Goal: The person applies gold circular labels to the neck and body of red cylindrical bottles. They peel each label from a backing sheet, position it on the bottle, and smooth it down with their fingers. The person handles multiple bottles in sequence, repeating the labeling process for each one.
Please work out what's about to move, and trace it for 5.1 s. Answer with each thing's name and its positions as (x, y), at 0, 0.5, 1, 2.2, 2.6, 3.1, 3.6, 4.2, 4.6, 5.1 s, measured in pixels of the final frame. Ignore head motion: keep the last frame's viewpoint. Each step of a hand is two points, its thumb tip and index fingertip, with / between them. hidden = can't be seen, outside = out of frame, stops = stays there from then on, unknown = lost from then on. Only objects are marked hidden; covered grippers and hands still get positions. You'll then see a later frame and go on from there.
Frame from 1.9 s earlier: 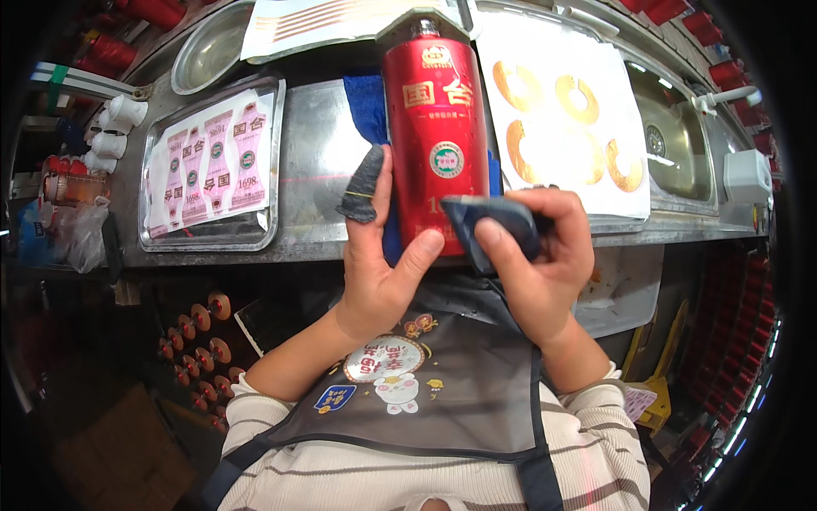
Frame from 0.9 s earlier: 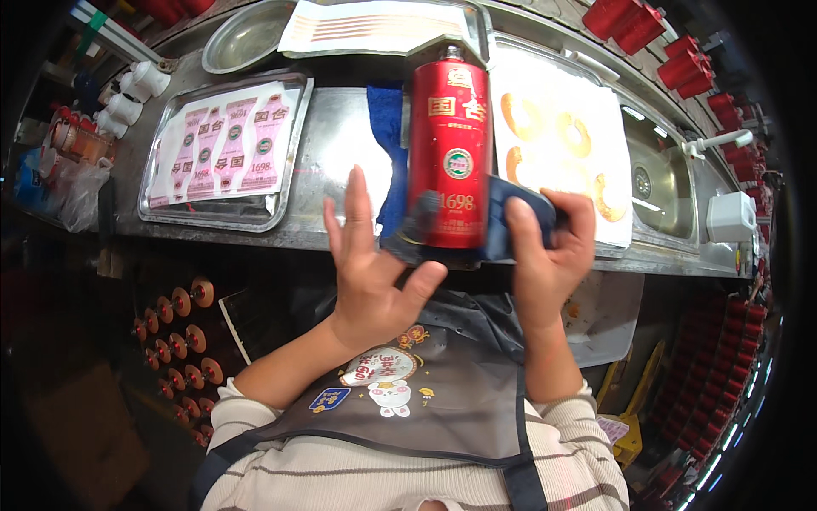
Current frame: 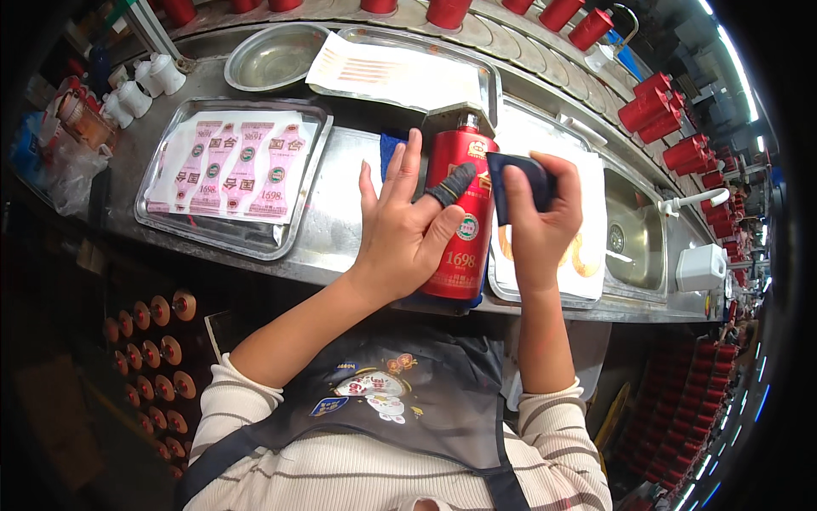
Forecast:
dark blue squeegee pad: (513, 184) (473, 206) (514, 207) (481, 237) (453, 342) (499, 285) (501, 268) (521, 272) (524, 274) (554, 154)
left hand: (457, 211)/(438, 206) (391, 209)/(389, 237) (454, 195)/(443, 180) (379, 281)/(386, 267) (419, 277)/(423, 257) (432, 272)/(423, 230) (322, 49)/(301, 54) (321, 69)/(307, 52) (313, 48)/(319, 45) (512, 25)/(513, 16)
right hand: (512, 170)/(531, 158) (466, 236)/(455, 222) (511, 195)/(523, 195) (472, 262)/(461, 245) (455, 338)/(463, 329) (501, 272)/(508, 277) (501, 259)/(513, 235) (529, 260)/(529, 248) (530, 260)/(531, 248) (538, 98)/(538, 62)

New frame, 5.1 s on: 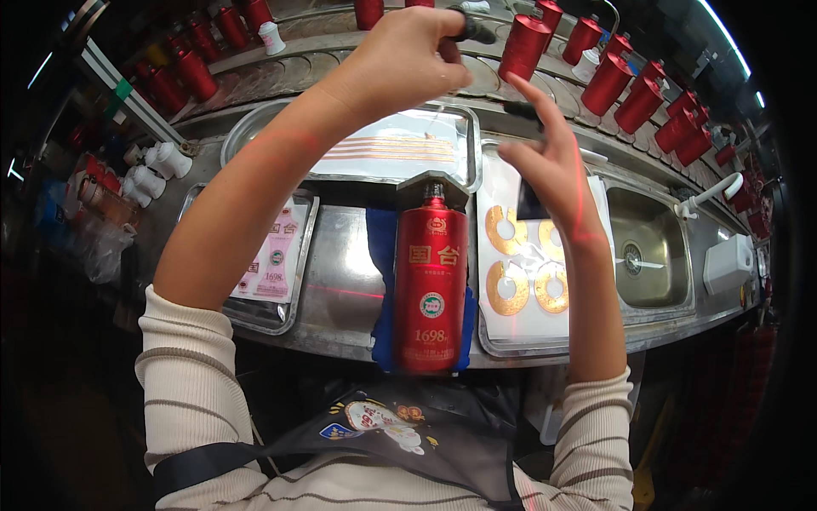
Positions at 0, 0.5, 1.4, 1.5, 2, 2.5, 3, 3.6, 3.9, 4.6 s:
dark blue squeegee pad: (531, 202) (530, 278) (513, 391) (513, 391) (514, 389) (509, 386) (499, 384) (486, 394) stops
thin gold label strip: hidden (462, 325) (440, 349) (440, 349) (443, 348) (441, 348) (437, 348) (436, 350) (440, 348) (424, 347)
left hand: (460, 72)/(461, 59) (399, 315)/(390, 270) (391, 344)/(384, 327) (393, 344)/(386, 328) (398, 344)/(390, 321) (398, 344)/(390, 320) (390, 337)/(380, 306) (419, 344)/(404, 288) (415, 343)/(403, 289) (442, 353)/(418, 305)
right hand: (505, 145)/(503, 100) (526, 329)/(531, 331) (493, 347)/(497, 349) (494, 347)/(498, 349) (496, 344)/(500, 347) (491, 343)/(496, 347) (487, 340)/(484, 339) (455, 347)/(474, 325) (469, 341)/(475, 323) (456, 343)/(480, 310)

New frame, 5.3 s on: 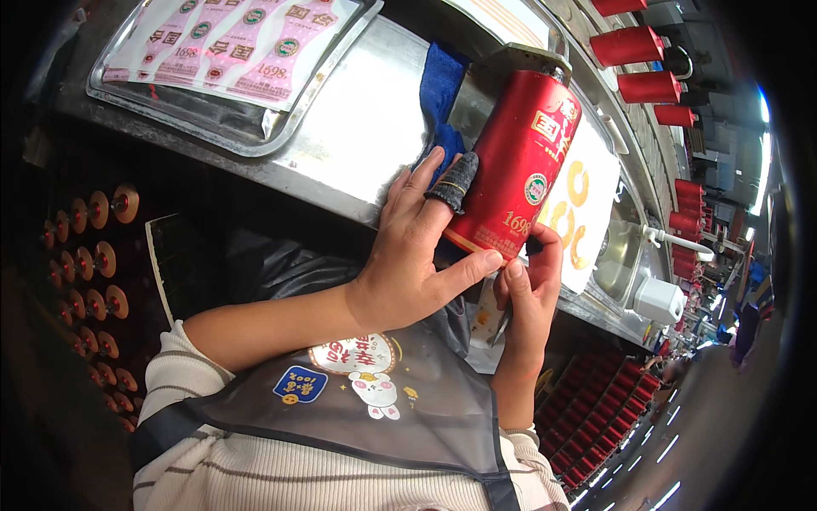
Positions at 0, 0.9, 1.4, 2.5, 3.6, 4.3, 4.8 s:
dark blue squeegee pad: (500, 319) (508, 320) hidden hidden (517, 318) (510, 317) (511, 318)
thin gold label strip: (470, 247) (492, 251) (468, 245) (455, 235) (474, 247) stops
left hand: (491, 259)/(464, 183) (447, 291)/(425, 254) (429, 276)/(390, 260) (454, 241)/(509, 187) (409, 264)/(449, 240) (445, 250)/(476, 203) (420, 264)/(451, 240)
right hand: (508, 258)/(523, 225) (514, 254)/(526, 225) (503, 251)/(518, 218) (482, 262)/(489, 244) (508, 257)/(506, 262) stops

